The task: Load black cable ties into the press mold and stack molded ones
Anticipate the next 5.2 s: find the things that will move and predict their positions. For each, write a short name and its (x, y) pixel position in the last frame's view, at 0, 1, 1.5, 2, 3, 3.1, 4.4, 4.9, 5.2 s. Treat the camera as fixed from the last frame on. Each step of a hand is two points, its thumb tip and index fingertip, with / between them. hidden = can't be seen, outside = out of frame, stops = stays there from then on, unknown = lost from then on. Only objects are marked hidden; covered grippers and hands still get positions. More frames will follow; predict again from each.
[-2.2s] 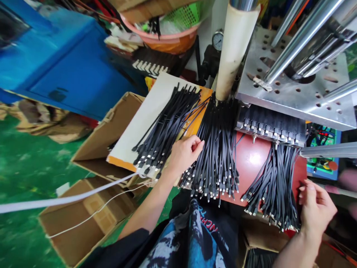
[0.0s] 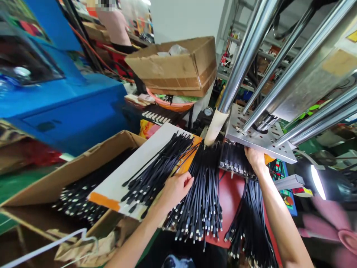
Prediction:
bunch of molded black cables: (239, 156) (239, 255) outside (192, 211) (165, 163) (165, 163) hidden hidden hidden
pair of flat black cables: hidden hidden hidden hidden (224, 207) (224, 205) (211, 249) (233, 226) (235, 215)
left hand: (192, 178)/(190, 183) outside outside (170, 247)/(176, 247) (210, 264)/(217, 232) (214, 265)/(219, 233) (219, 226)/(220, 243) (228, 249)/outside (242, 208)/(241, 201)
right hand: (246, 145)/(243, 142) (282, 217)/(281, 223) outside unknown

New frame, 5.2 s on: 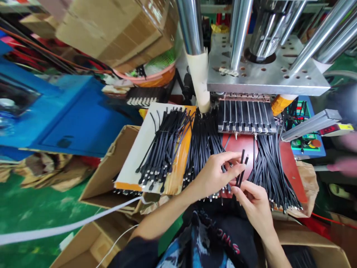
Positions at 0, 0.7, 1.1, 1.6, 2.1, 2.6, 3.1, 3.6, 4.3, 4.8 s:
pair of flat black cables: (240, 176) (236, 179) (231, 145) (227, 117) (230, 115) (230, 117) (227, 118) stops
pair of flat black cables: hidden hidden hidden hidden hidden hidden hidden hidden (228, 196) (239, 202)
left hand: (245, 169)/(246, 161) (256, 172)/(246, 172) (232, 115)/(229, 118) (217, 137)/(224, 127) (223, 139)/(229, 127) (234, 133)/(230, 115) (227, 101)/(225, 104) (226, 99)/(229, 100) (232, 183)/(240, 191) (244, 184)/(255, 197)
right hand: (233, 189)/(230, 194) (235, 182)/(241, 194) (230, 172)/(243, 183) (222, 107)/(229, 113) (224, 107)/(227, 105) (239, 117)/(230, 110) (240, 105)/(232, 98) (240, 114)/(232, 103) (253, 193)/(261, 202) (241, 250)/(242, 244)

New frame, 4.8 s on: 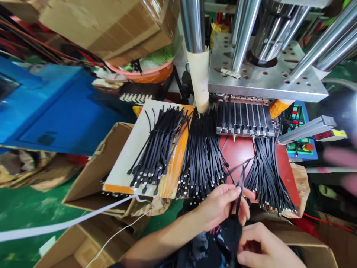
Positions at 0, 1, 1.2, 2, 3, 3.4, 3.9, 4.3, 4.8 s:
pair of flat black cables: (237, 205) (247, 186) (240, 181) (232, 149) (238, 118) (238, 118) (234, 119) (236, 118) (233, 115)
left hand: (243, 188)/(253, 201) (251, 179)/(250, 177) (250, 177)/(250, 175) (232, 119)/(233, 121) (228, 137)/(237, 130) (236, 142)/(241, 128) (240, 113)/(239, 103) (234, 118)/(238, 110) (219, 171)/(225, 169)
right hand: (237, 254)/(238, 248) (243, 190)/(236, 184) (237, 184)/(232, 192) (227, 182)/(236, 194) (233, 108)/(237, 115) (238, 107)/(241, 108) (246, 107)/(239, 102) (244, 120)/(240, 115) (225, 194)/(232, 206)

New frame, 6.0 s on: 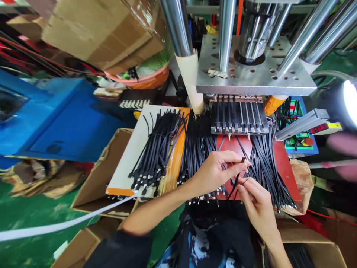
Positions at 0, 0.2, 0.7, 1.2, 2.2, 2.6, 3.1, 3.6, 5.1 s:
pair of flat black cables: (237, 179) (240, 181) (240, 176) (234, 161) (246, 116) (248, 115) (246, 115) (243, 120) (239, 111)
left hand: (250, 163)/(250, 171) (252, 171)/(250, 177) (246, 169)/(243, 176) (246, 135)/(242, 143) (242, 131)/(243, 127) (242, 135)/(244, 127) (251, 138)/(248, 120) (244, 103)/(242, 101) (244, 172)/(253, 180)
right hand: (240, 188)/(231, 185) (246, 186)/(239, 181) (242, 174)/(237, 180) (226, 182)/(232, 191) (240, 110)/(243, 112) (242, 110)/(243, 106) (257, 122)/(247, 116) (252, 104)/(247, 102) (245, 205)/(253, 216)

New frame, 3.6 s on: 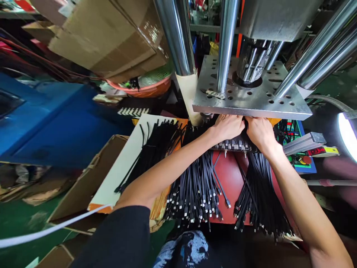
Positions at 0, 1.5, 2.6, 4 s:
pair of flat black cables: (241, 137) (237, 128) stops
pair of flat black cables: hidden (237, 203) (239, 207) (257, 134)
left hand: (243, 121)/(241, 118) (239, 199)/(249, 207) (258, 208)/(248, 213) (255, 158)/(260, 146)
right hand: (250, 122)/(245, 119) (239, 236)/(248, 249) (235, 209)/(239, 226) (258, 128)/(258, 122)

